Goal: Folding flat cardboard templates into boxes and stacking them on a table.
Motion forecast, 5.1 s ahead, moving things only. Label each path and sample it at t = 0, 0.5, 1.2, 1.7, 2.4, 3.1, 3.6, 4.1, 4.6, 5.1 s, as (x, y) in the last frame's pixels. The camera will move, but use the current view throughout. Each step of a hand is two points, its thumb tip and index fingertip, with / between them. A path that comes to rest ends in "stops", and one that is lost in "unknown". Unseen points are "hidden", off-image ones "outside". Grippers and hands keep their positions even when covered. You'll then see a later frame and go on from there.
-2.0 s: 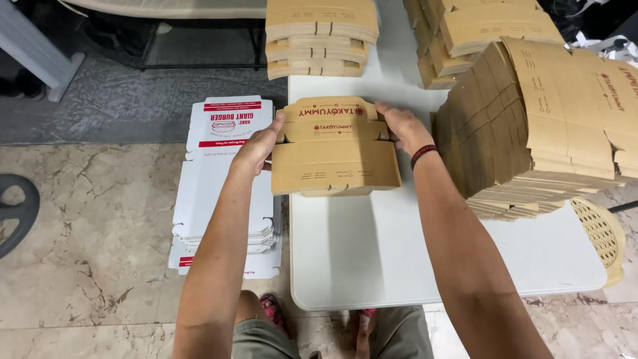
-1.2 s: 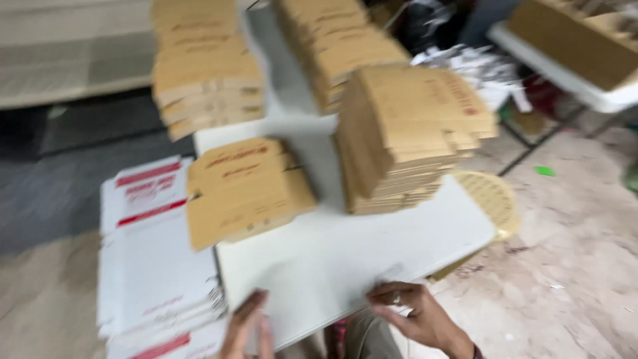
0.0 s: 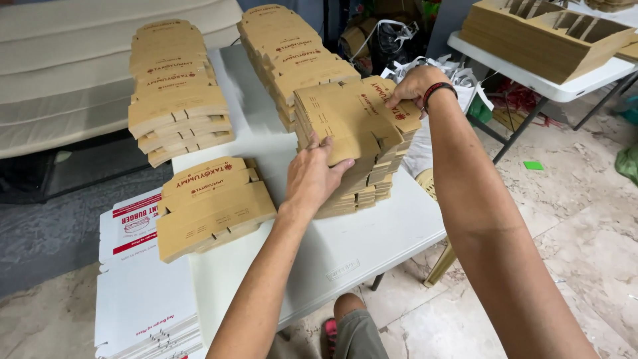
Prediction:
bundle of brown Takoyummy cardboard templates: (359, 120) (358, 118) (298, 167) (250, 275) (267, 288) (265, 259) (262, 250) outside outside outside
left hand: (352, 162)/(329, 138) (350, 163)/(328, 141) (214, 228)/(130, 198) (203, 312)/(176, 272) (171, 346)/(115, 307) (219, 292)/(197, 261) (246, 304)/(220, 281) outside outside outside
right hand: (389, 110)/(404, 100) (387, 111)/(402, 91) (296, 166)/(326, 152) (245, 281)/(246, 228) (238, 318)/(281, 272) (297, 262)/(294, 239) (278, 252)/(314, 274) outside/(195, 346) outside outside

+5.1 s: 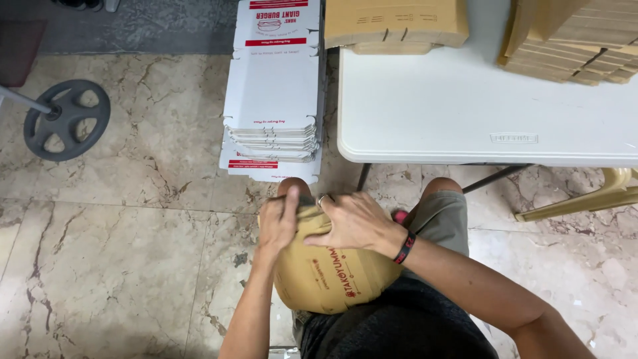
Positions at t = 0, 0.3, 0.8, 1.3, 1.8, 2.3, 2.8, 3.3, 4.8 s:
bundle of brown Takoyummy cardboard templates: (329, 261) (324, 259) (323, 251) (324, 269) (325, 253) (319, 257) stops
left hand: (298, 188)/(302, 221) (284, 194)/(298, 209) (249, 208)/(257, 238) (243, 222)/(256, 255) (241, 214)/(253, 246) (235, 215)/(249, 245) (234, 213)/(248, 244) (236, 211)/(249, 240) (238, 209)/(250, 239)
right hand: (307, 244)/(325, 212) (295, 245)/(314, 222) (380, 186)/(354, 176) (370, 261)/(369, 261) (362, 230)/(350, 232) (352, 250)/(352, 248) (346, 236)/(344, 239) (343, 250)/(328, 229) (346, 254)/(328, 230)

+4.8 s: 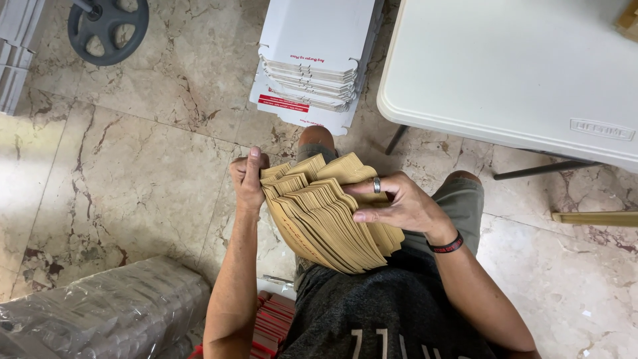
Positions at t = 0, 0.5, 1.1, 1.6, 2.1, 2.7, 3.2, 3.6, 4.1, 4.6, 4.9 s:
right hand: (357, 221)/(343, 192) (350, 230)/(342, 190) (351, 225)/(342, 191) (357, 207)/(342, 190) (347, 229)/(341, 193) (340, 239)/(337, 186) (341, 231)/(338, 183) (358, 197)/(339, 188) (336, 237)/(330, 187) (339, 229)/(331, 190) (346, 201)/(326, 186)

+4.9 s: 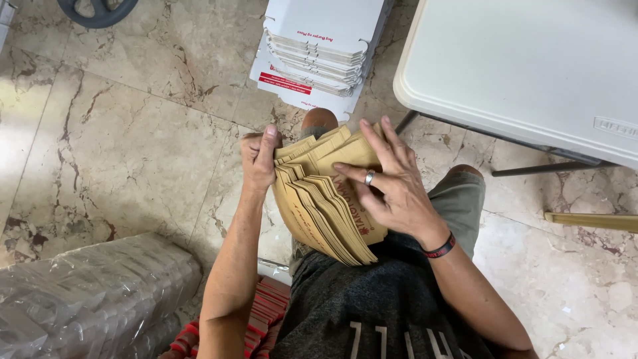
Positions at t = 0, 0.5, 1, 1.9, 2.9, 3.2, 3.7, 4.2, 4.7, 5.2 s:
right hand: (356, 186)/(338, 169) (340, 227)/(334, 174) (352, 184)/(336, 168) (341, 221)/(334, 172) (332, 227)/(331, 177) (336, 225)/(331, 175) (347, 201)/(329, 180) (331, 230)/(326, 178) (332, 230)/(325, 178) (341, 208)/(322, 189)

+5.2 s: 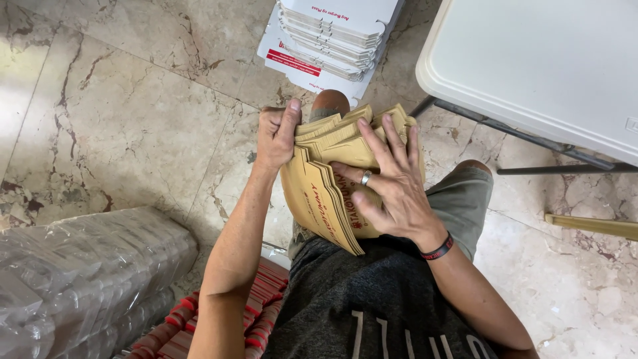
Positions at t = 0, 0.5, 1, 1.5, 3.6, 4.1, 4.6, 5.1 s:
bundle of brown Takoyummy cardboard templates: (343, 177) (342, 175) (342, 175) (341, 176) (375, 188) (425, 128) outside outside
left hand: (297, 103)/(290, 141) (296, 103)/(290, 141) (295, 102)/(289, 140) (306, 102)/(295, 141) (315, 207)/(329, 180) (344, 162)/(354, 116) (520, 0)/outside (518, 25)/outside
right hand: (353, 194)/(334, 173) (333, 221)/(331, 171) (342, 202)/(340, 173) (363, 189)/(338, 174) (470, 217)/(471, 177) (481, 214)/(495, 152) outside outside

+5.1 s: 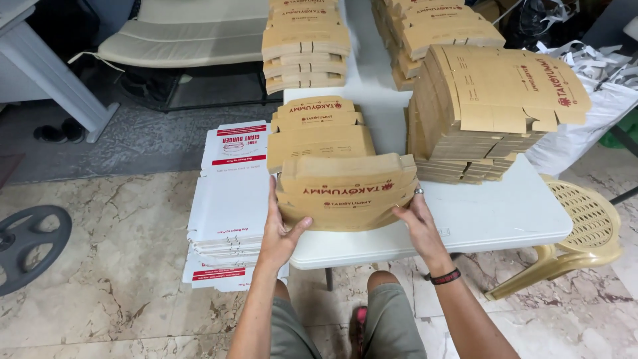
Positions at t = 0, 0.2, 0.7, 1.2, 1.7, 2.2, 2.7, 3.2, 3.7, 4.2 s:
bundle of brown Takoyummy cardboard templates: (345, 192) (345, 191) (358, 256) (357, 265) (339, 263) (346, 225) (350, 205) stops
bundle of brown Takoyummy cardboard templates: (513, 88) (513, 88) (513, 88) (513, 88) (513, 88) (513, 88) (513, 88) (492, 84) (492, 88) (498, 74)
left hand: (315, 219)/(278, 179) (310, 226)/(281, 194) (300, 244)/(311, 215) (265, 299)/(285, 268) (286, 267)/(289, 237) (310, 183)/(327, 171) (450, 96)/(417, 94) (468, 128)/(447, 90) (482, 115)/(450, 96) (478, 124)/(450, 116)
right hand: (393, 207)/(403, 181) (399, 202)/(403, 175) (399, 309)/(401, 278) (346, 325)/(346, 321) (399, 295)/(388, 272) (346, 265)/(333, 270) (390, 254)/(396, 256) (523, 74)/(550, 85) (523, 82)/(556, 72) (536, 43)/(533, 59)

